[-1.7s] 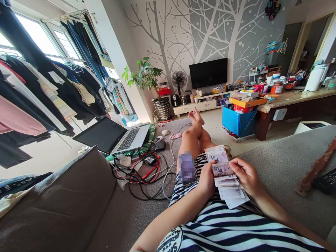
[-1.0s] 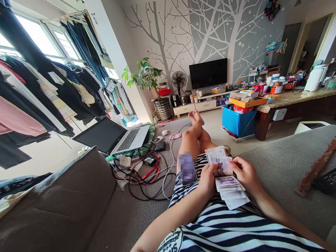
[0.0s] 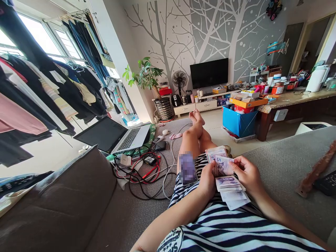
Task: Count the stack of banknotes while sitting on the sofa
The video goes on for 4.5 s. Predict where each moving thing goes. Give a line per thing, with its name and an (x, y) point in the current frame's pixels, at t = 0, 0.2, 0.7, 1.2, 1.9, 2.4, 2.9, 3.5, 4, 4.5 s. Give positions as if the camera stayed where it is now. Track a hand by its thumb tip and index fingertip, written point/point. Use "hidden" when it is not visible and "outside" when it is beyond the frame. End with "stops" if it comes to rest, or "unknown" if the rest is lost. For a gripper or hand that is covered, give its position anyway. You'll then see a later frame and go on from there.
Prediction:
right hand: (229, 162)/(231, 166) (229, 164)/(229, 168) (227, 166)/(228, 171) (230, 165)/(229, 174) (228, 161)/(232, 170) (230, 163)/(231, 172) (230, 163)/(231, 172) (228, 161)/(232, 170) (229, 162)/(229, 170) (229, 163)/(228, 167)

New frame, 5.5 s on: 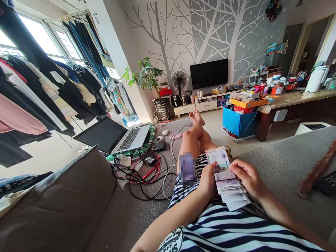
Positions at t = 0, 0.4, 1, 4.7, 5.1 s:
right hand: (230, 166)/(231, 175) (232, 159)/(235, 170) (231, 161)/(235, 171) unknown

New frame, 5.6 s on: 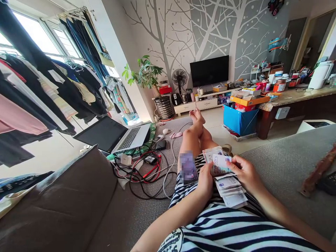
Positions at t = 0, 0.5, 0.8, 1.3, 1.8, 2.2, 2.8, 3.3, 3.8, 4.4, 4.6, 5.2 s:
left hand: (214, 161)/(218, 162) (215, 163)/(220, 168) (216, 162)/(221, 167) (218, 161)/(222, 165) (217, 162)/(221, 164) (220, 164)/(222, 162) (216, 161)/(220, 163) (216, 162)/(221, 166) (216, 162)/(221, 165) (218, 163)/(220, 163) (220, 166)/(220, 163) (214, 161)/(218, 163)
right hand: (226, 162)/(230, 170) (227, 161)/(229, 169) (227, 164)/(229, 170) (229, 166)/(235, 176) (232, 164)/(234, 177) (227, 160)/(232, 168) (226, 161)/(230, 166) (229, 160)/(230, 166) (229, 160)/(230, 166) (230, 159)/(233, 170) stops

